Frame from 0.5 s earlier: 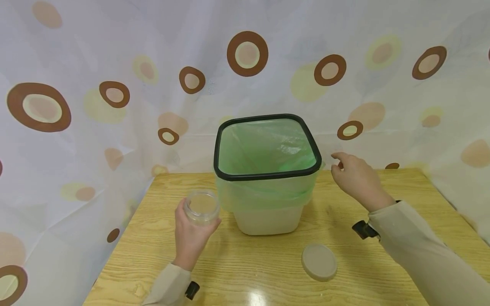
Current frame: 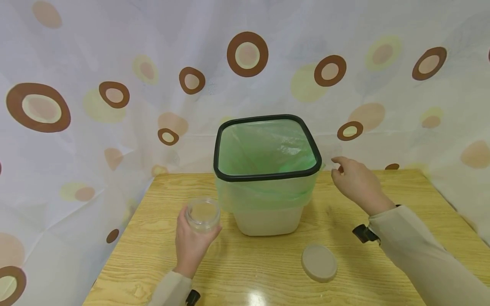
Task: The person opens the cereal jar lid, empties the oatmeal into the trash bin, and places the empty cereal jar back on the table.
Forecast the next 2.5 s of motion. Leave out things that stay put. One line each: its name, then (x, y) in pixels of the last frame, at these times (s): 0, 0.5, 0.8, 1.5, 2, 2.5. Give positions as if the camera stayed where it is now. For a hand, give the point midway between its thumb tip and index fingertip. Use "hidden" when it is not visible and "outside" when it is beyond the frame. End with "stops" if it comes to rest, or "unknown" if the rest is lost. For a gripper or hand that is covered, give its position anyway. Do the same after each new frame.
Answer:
clear plastic cereal jar: (203, 218) (206, 225) (208, 228) (212, 234) (213, 238) hidden
left hand: (211, 214) (214, 220) (216, 222) (219, 228) (222, 232) unknown
right hand: (334, 164) (335, 167) (336, 168) (336, 173) (335, 177) unknown

